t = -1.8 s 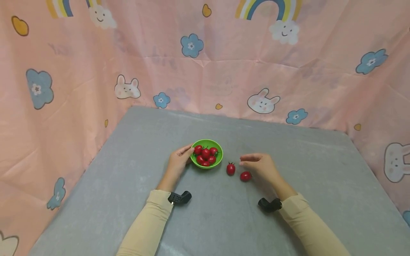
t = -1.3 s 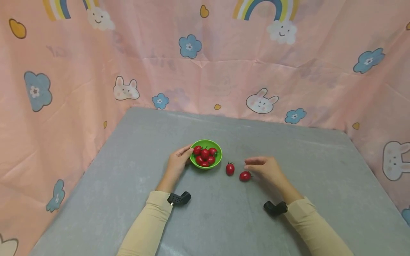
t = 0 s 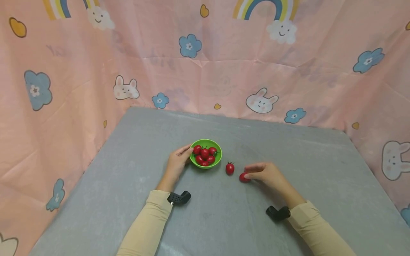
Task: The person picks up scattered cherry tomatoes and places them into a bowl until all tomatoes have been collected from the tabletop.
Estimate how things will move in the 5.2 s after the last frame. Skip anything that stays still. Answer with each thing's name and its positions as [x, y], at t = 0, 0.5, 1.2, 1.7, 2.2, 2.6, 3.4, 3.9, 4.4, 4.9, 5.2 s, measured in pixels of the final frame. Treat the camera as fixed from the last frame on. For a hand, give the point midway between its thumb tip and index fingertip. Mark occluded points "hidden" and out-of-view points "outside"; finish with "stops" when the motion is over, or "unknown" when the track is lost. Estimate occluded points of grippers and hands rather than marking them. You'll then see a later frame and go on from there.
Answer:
red cherry tomato: [244, 178] [244, 178] [239, 171] [233, 163] [226, 157] [221, 156] [215, 154] [212, 155] [211, 159] stops
right hand: [249, 171] [248, 173] [244, 167] [240, 159] [232, 155] [227, 153] [221, 151] [217, 153] [215, 157] [217, 157] [225, 153]

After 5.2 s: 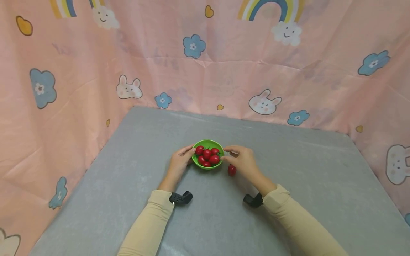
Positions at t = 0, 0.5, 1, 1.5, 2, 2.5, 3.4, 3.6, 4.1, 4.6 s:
red cherry tomato: [232, 170] [232, 170] [232, 170] [232, 170] [230, 170] [230, 170] [228, 163] [228, 163] [234, 157] [225, 150]
right hand: [228, 154] [239, 158] [240, 164] [239, 166] [235, 166] [233, 167] [233, 160] [233, 160] [238, 154] [228, 148]

